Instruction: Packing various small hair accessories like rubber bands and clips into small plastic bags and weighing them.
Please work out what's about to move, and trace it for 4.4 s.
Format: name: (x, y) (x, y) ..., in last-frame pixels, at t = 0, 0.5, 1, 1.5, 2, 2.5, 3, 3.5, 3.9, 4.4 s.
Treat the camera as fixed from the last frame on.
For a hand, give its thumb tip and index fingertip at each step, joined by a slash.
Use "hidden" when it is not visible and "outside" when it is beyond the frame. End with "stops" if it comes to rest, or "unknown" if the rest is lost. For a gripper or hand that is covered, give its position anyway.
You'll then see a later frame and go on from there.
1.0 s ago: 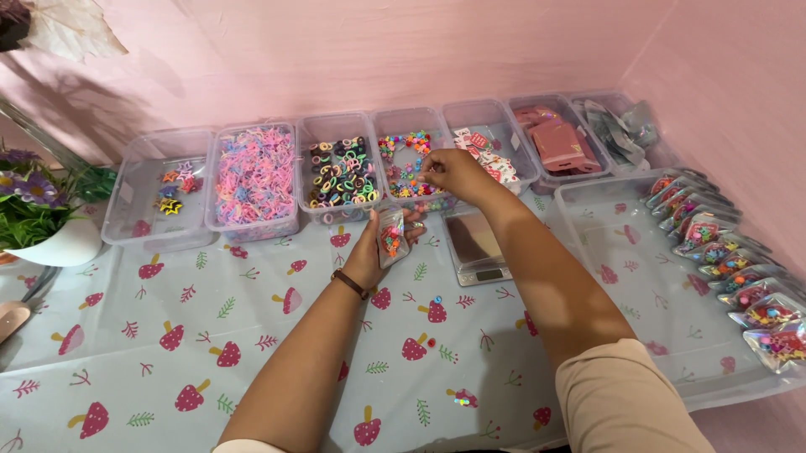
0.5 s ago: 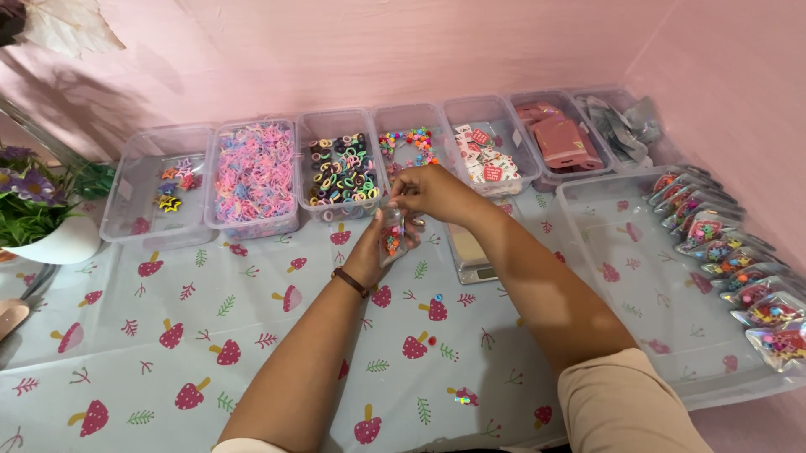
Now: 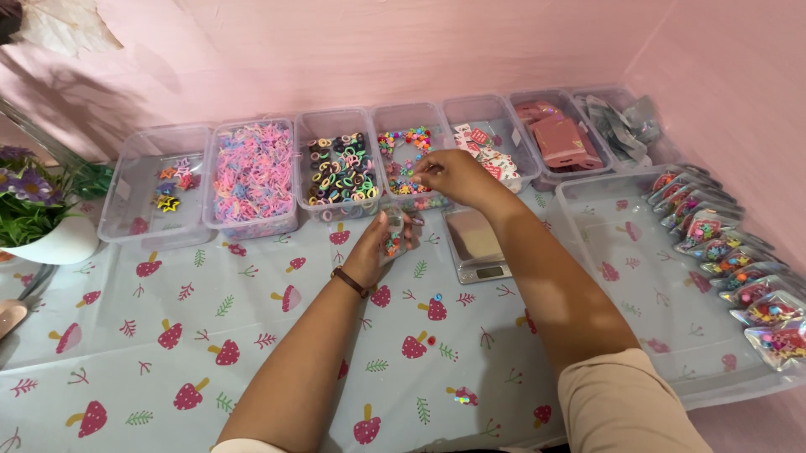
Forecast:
small clear bag of colorful hair clips: (393, 235) (398, 239) (400, 229) (403, 234) (398, 223) (408, 211) (418, 175) (604, 166) (656, 202) (643, 190)
left hand: (380, 213)/(409, 220) (372, 207)/(416, 212) (397, 214)/(392, 212) (397, 217)/(396, 214) (417, 236)/(399, 206) (393, 216)/(393, 205) (394, 221)/(409, 238) stops
right hand: (416, 184)/(415, 175) (404, 227)/(402, 222) (409, 216)/(407, 206) (410, 219)/(411, 216) (409, 210)/(409, 208) (425, 195)/(421, 192) (439, 157)/(445, 141) (640, 143)/(643, 144) (689, 182)/(678, 187) (675, 178)/(661, 180)

